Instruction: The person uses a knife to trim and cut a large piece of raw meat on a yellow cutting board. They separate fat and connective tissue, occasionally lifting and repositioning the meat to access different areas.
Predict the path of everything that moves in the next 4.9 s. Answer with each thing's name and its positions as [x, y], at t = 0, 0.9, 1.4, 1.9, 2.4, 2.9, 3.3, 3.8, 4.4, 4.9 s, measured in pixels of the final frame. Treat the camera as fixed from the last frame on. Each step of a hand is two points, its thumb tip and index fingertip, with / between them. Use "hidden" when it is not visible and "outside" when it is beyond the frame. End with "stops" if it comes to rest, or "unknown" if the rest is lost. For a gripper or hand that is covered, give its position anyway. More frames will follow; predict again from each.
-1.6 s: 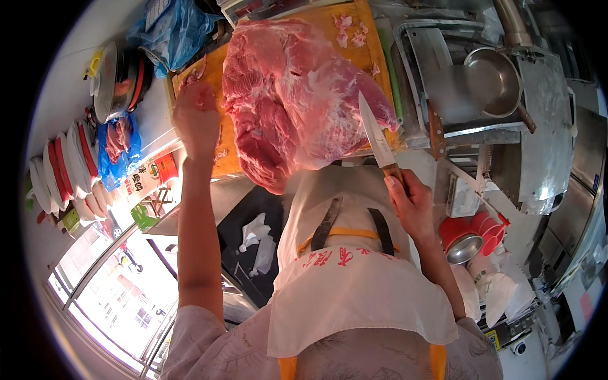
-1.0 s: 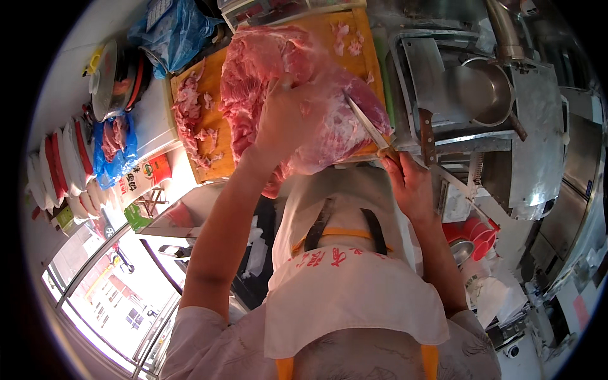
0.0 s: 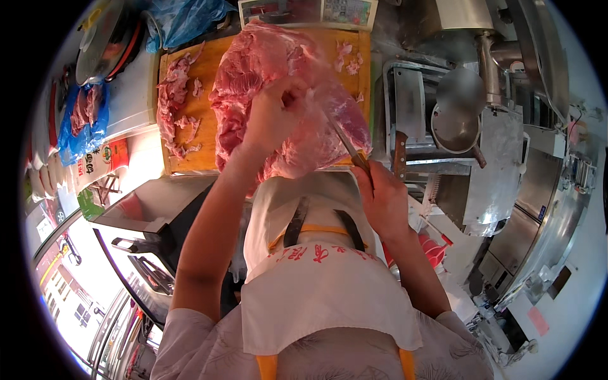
pointed knife with wooden handle: [353, 153] [349, 151] [352, 154] [355, 155] [358, 160] [364, 168] [364, 171] [360, 181] [338, 185] [334, 189]
left hand: [300, 103]/[305, 90] [323, 93]/[332, 77] [325, 90]/[335, 74] [325, 89]/[333, 75] [327, 90]/[331, 73] [330, 85]/[332, 71] [315, 78]/[320, 70] [291, 126]/[308, 121] [310, 136]/[323, 122] [295, 131]/[299, 119]
right hand: [359, 170]/[365, 169] [352, 173]/[365, 171] [355, 176]/[369, 174] [360, 175]/[374, 175] [364, 181]/[376, 180] [369, 186]/[382, 188] [373, 189]/[381, 188] [372, 203]/[370, 201] [350, 203]/[335, 208] [344, 209]/[328, 210]

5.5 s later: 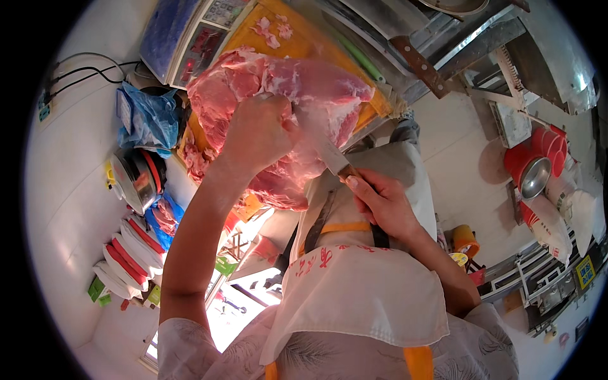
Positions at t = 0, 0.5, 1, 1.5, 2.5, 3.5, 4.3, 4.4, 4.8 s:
pointed knife with wooden handle: [335, 161] [329, 172] [325, 170] [316, 166] [327, 181] [321, 161] [309, 159] [311, 170] [306, 162]
small trimmed strip of fat: [288, 121] [281, 125] [259, 129] [252, 122] [249, 124] [272, 118] [260, 121] [259, 123] [255, 120]
left hand: [288, 124]/[281, 117] [284, 126]/[279, 119] [269, 128]/[267, 121] [264, 123]/[264, 118] [253, 125]/[260, 111] [273, 122]/[262, 118] [264, 121]/[257, 119] [262, 122]/[255, 120] [256, 119]/[251, 117]
right hand: [353, 180]/[347, 188] [345, 192]/[350, 209] [342, 192]/[350, 205] [330, 188]/[339, 209] [348, 200]/[353, 219] [336, 180]/[351, 203] [324, 177]/[333, 193] [327, 187]/[337, 199] [323, 182]/[335, 198]

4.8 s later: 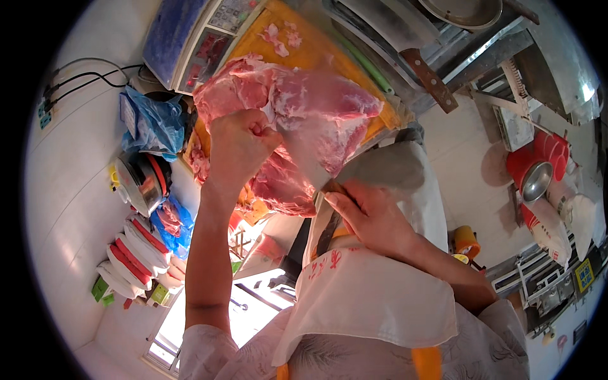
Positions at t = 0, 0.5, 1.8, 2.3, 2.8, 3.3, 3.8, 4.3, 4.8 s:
pointed knife with wooden handle: [316, 175] [316, 168] [306, 162] [321, 170] [313, 169] [319, 165] [352, 147] [371, 122] [403, 123]
small trimmed strip of fat: [264, 130] [255, 127] [234, 148] [203, 165] [204, 162] [204, 162] hidden hidden hidden
left hand: [265, 131]/[261, 128] [261, 131]/[262, 130] [242, 148]/[244, 150] [191, 171]/[193, 162] [225, 166]/[222, 163] [245, 180]/[243, 167] [262, 151]/[254, 138] [281, 108]/[273, 98] [327, 146]/[312, 117]
right hand: [332, 195]/[344, 209] [334, 189]/[344, 199] [331, 180]/[337, 179] [351, 189]/[358, 193] [353, 184]/[359, 192] [363, 177]/[366, 186] [387, 165]/[395, 163] [405, 137]/[417, 133] [436, 145]/[438, 135]

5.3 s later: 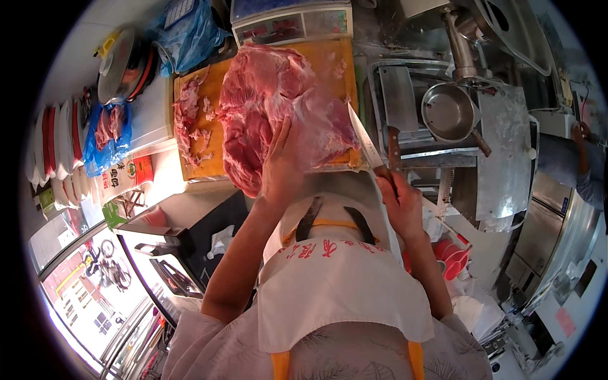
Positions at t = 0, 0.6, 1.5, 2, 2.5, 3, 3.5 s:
pointed knife with wooden handle: [373, 157] [371, 155] [396, 104] [419, 127] [425, 132] stops
left hand: [294, 150]/[298, 122] [293, 170]/[304, 140] [287, 157]/[289, 124] [283, 156]/[290, 124] [281, 155]/[289, 122] [279, 150]/[286, 118] [281, 151]/[289, 116]
right hand: [380, 181]/[383, 180] [379, 177]/[379, 176] [395, 123]/[406, 120] [416, 143]/[427, 143] [401, 145]/[415, 137] [343, 128]/[343, 105] [352, 132]/[347, 106]

